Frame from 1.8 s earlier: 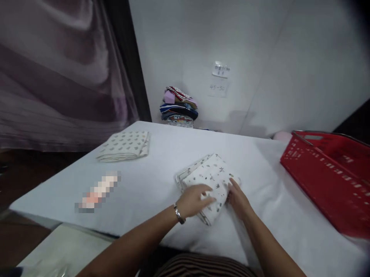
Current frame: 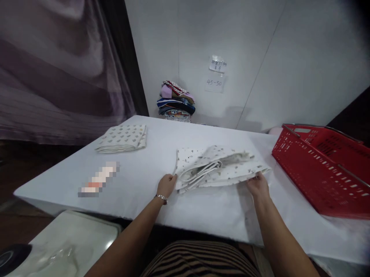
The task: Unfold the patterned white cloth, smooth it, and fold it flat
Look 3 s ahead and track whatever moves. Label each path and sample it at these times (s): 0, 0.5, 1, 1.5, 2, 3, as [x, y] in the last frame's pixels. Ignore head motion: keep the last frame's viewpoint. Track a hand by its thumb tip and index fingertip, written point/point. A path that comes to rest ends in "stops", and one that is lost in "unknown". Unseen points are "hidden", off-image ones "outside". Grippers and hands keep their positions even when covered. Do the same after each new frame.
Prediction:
white cloth with small dark prints: [215, 168] [213, 168] [221, 166] [213, 169] [211, 155] [219, 159]
left hand: [176, 175]/[174, 183] [201, 193]/[198, 183] [191, 185]/[192, 179] [177, 173]/[181, 171] unknown
right hand: [257, 169]/[256, 167] [217, 189]/[212, 178] [266, 143]/[263, 143] [250, 174]/[248, 167] [239, 138]/[238, 135] [214, 166]/[210, 164]

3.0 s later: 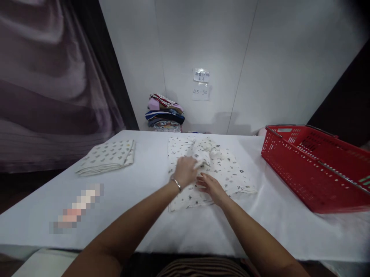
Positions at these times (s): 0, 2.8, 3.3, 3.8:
white cloth with small dark prints: [208, 169] [223, 179] [181, 193] [218, 158]
left hand: [195, 167]/[195, 164] [179, 194]/[177, 195] [121, 149]/[118, 148] [210, 101]/[202, 93]
right hand: [204, 177]/[199, 176] [283, 178]/[279, 172] [255, 221]/[255, 230] [244, 164]/[232, 169]

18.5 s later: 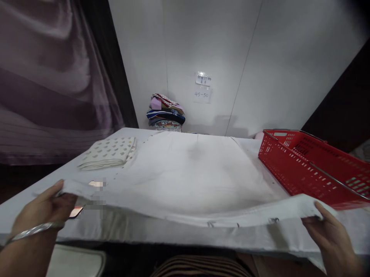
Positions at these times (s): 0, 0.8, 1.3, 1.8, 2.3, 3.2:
white cloth with small dark prints: [191, 178] [197, 164] [196, 166] [195, 169] [192, 192] [193, 192]
right hand: [308, 203]/[308, 201] [261, 150]/[254, 152] [249, 193]/[240, 185] [273, 204]/[260, 193] [292, 244]/[277, 229] [246, 191]/[247, 183]

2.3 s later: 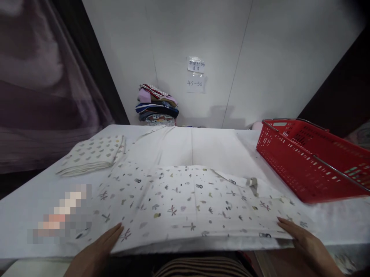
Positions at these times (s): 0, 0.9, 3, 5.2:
white cloth with small dark prints: [188, 192] [190, 192] [188, 160] [180, 184]
left hand: [107, 253]/[127, 230] [144, 174]/[148, 166] unknown
right hand: [293, 240]/[276, 225] [245, 187]/[246, 179] [214, 144]/[214, 140] [260, 199]/[252, 196]

